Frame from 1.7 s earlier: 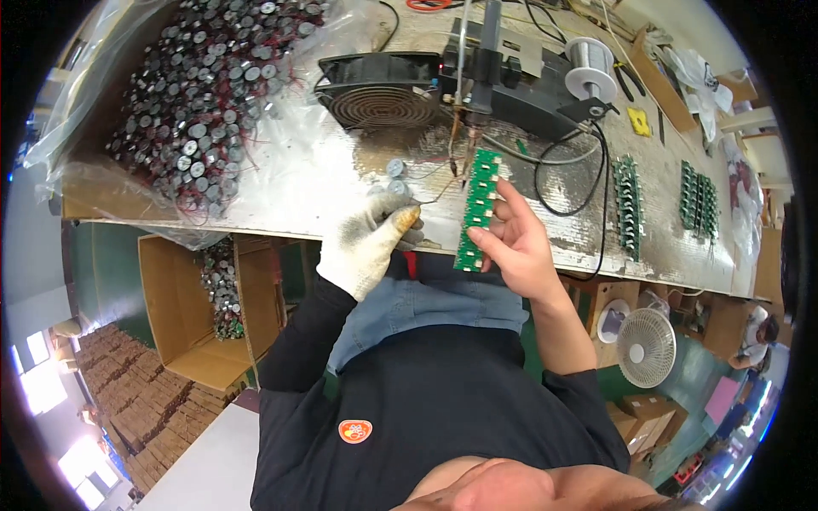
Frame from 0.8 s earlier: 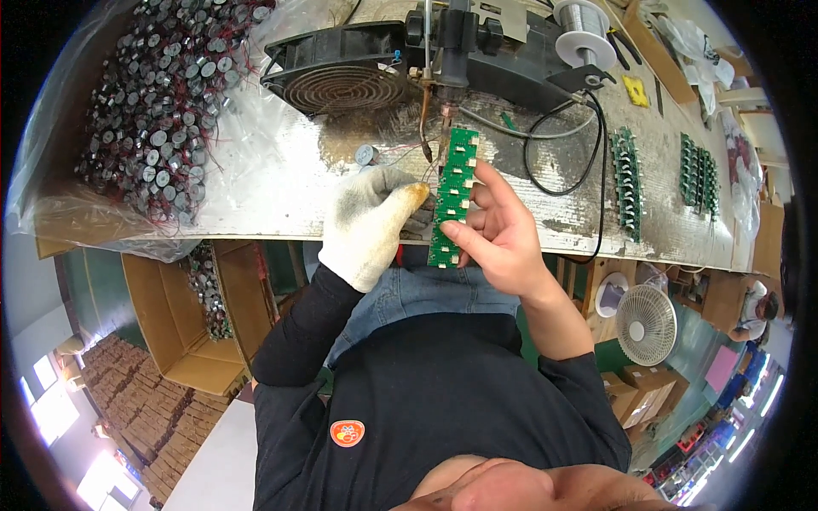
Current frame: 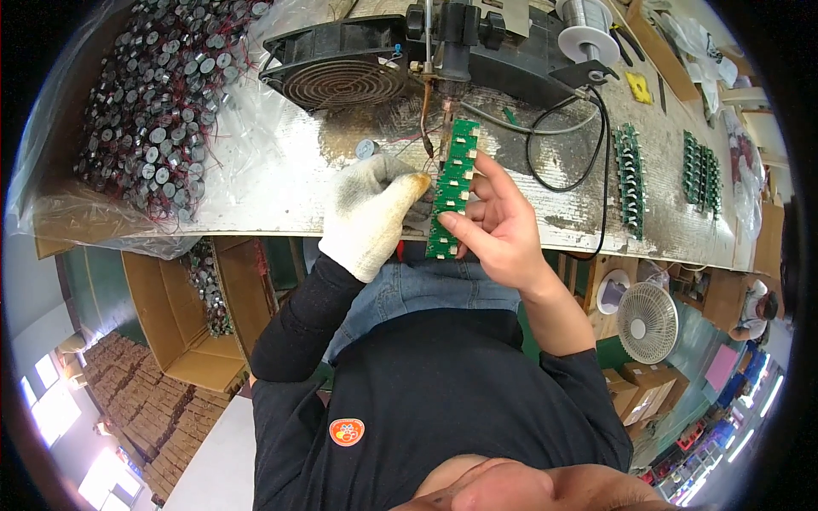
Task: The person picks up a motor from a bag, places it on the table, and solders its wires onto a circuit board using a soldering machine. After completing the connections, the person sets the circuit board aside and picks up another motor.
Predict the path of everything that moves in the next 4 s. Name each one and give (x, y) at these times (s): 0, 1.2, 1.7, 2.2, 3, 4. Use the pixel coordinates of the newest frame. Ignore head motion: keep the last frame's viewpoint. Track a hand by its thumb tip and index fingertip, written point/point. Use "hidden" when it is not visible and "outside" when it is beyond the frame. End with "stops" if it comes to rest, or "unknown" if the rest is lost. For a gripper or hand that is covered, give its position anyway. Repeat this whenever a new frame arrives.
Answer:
green circuit board strip: (454, 189) (453, 194) (453, 194) (452, 195) (467, 177) (463, 176)
small round motor with wires: hidden hidden hidden hidden (230, 77) (228, 120)
left hand: (417, 180)/(421, 181) (417, 181)/(428, 182) (415, 178)/(420, 175) (417, 180)/(422, 180) (234, 85)/(227, 61) (238, 111)/(233, 103)

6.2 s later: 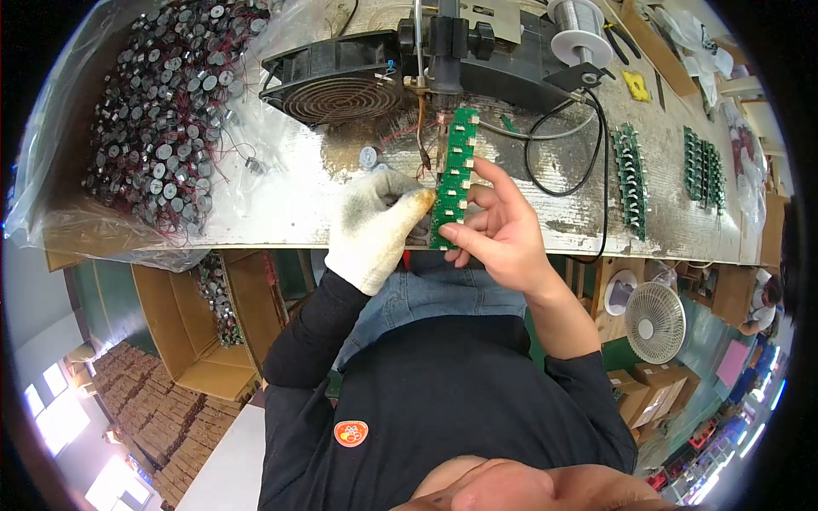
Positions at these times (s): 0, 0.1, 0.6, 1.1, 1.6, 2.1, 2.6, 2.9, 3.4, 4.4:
small round motor with wires: (253, 165) (253, 165) (253, 165) (253, 165) (253, 165) (253, 165) (253, 165) (230, 148) hidden hidden
left hand: (422, 197)/(422, 197) (420, 194)/(422, 196) (423, 198)/(427, 198) (420, 193)/(424, 194) (424, 187)/(426, 195) (410, 214)/(398, 194) (256, 166)/(232, 165) (254, 137)/(243, 132) (333, 195)/(330, 182) (418, 197)/(420, 201)
right hand: (451, 232)/(464, 161) (452, 230)/(465, 159) (453, 235)/(469, 164) (451, 238)/(467, 166) (452, 239)/(470, 164) (450, 234)/(468, 164) (457, 212)/(474, 151) (456, 213)/(472, 152) (456, 215)/(472, 155) (455, 220)/(473, 147)

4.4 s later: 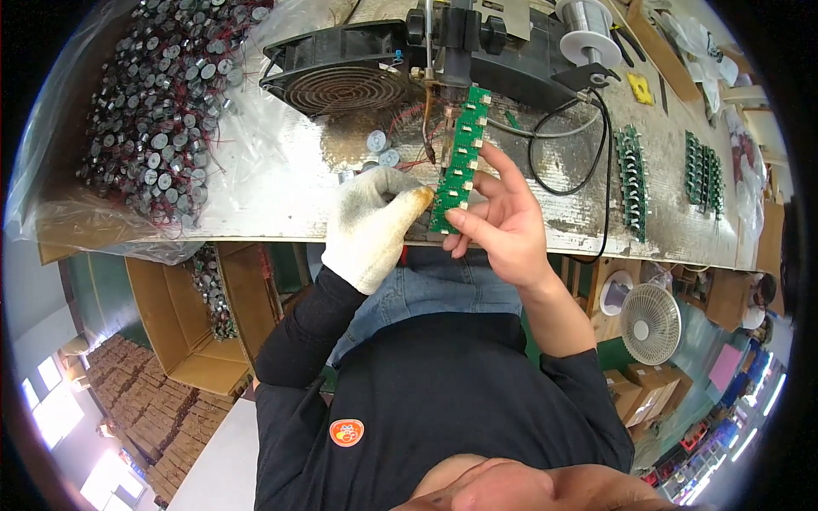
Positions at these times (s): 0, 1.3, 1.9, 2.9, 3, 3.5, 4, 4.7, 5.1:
green circuit board strip: (461, 158) (464, 162) (465, 163) (478, 148) (478, 145) (477, 149) (475, 150) (476, 151) (469, 148)
small round motor with wires: hidden hidden hidden (232, 105) (226, 107) (235, 138) (259, 155) hidden hidden
left hand: (420, 192)/(422, 196) (419, 189)/(424, 189) (415, 188)/(419, 189) (224, 139)/(211, 133) (233, 115)/(220, 106) (250, 140)/(238, 139) (252, 138)/(239, 124) (270, 140)/(266, 123) (384, 199)/(392, 191)
right hand: (457, 216)/(477, 143) (458, 220)/(478, 146) (457, 220)/(478, 149) (472, 198)/(492, 136) (471, 197)/(491, 135) (471, 198)/(489, 136) (470, 199)/(488, 138) (472, 201)/(490, 140) (465, 206)/(484, 136)

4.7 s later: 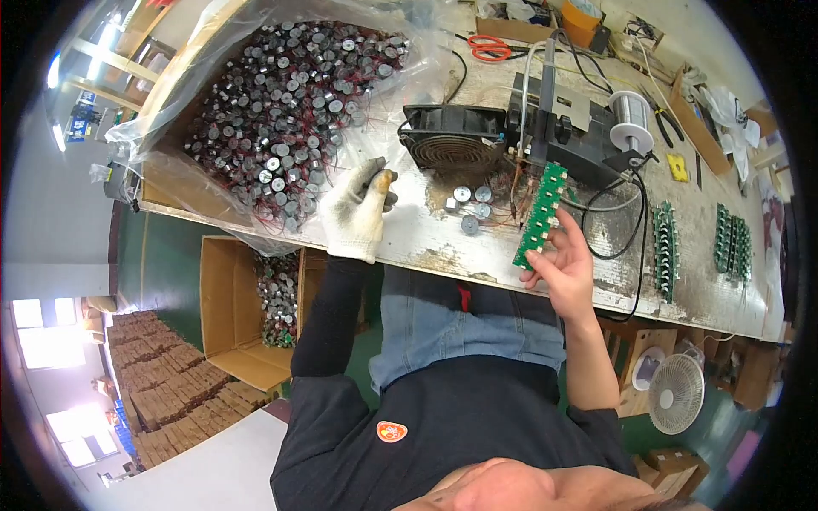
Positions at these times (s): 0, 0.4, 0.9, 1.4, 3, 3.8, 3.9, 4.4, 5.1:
left hand: (386, 176)/(384, 163) (469, 241)/(473, 238) (501, 247)/(501, 248) unknown

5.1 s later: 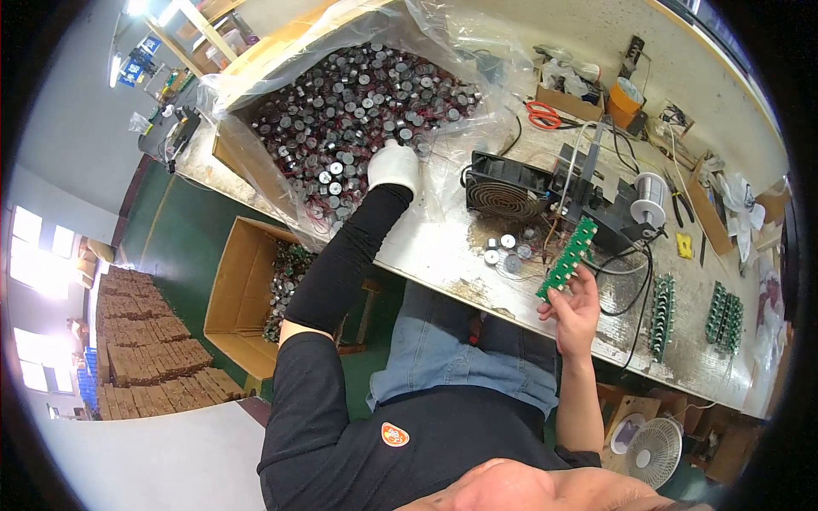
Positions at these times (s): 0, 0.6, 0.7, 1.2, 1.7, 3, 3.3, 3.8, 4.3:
small round motor with wires: (391, 143) (398, 187) (396, 187) (397, 189) hidden hidden hidden hidden hidden
left hand: (413, 164)/(401, 161) (411, 223)/(397, 217) (409, 230)/(398, 226) (406, 241)/(399, 236) (436, 246)/(437, 238) (521, 279)/(528, 286) stops

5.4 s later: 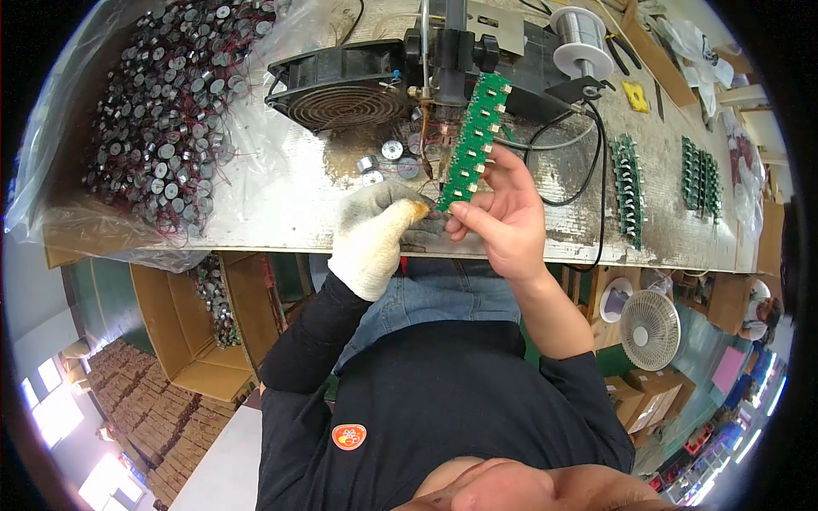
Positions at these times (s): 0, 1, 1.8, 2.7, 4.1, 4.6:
green circuit board strip: (476, 142) (474, 160) (558, 232) (560, 165) (576, 162) (572, 157)
left hand: (414, 204)/(427, 204) (418, 226)/(423, 227) (585, 265)/(583, 246) (587, 188)/(589, 172) (576, 182)/(576, 156) (574, 179)/(571, 155)
right hand: (460, 209)/(478, 147) (468, 223)/(480, 161) (634, 221)/(631, 213) (615, 165)/(607, 160) (597, 162)/(596, 141) (592, 157)/(583, 147)

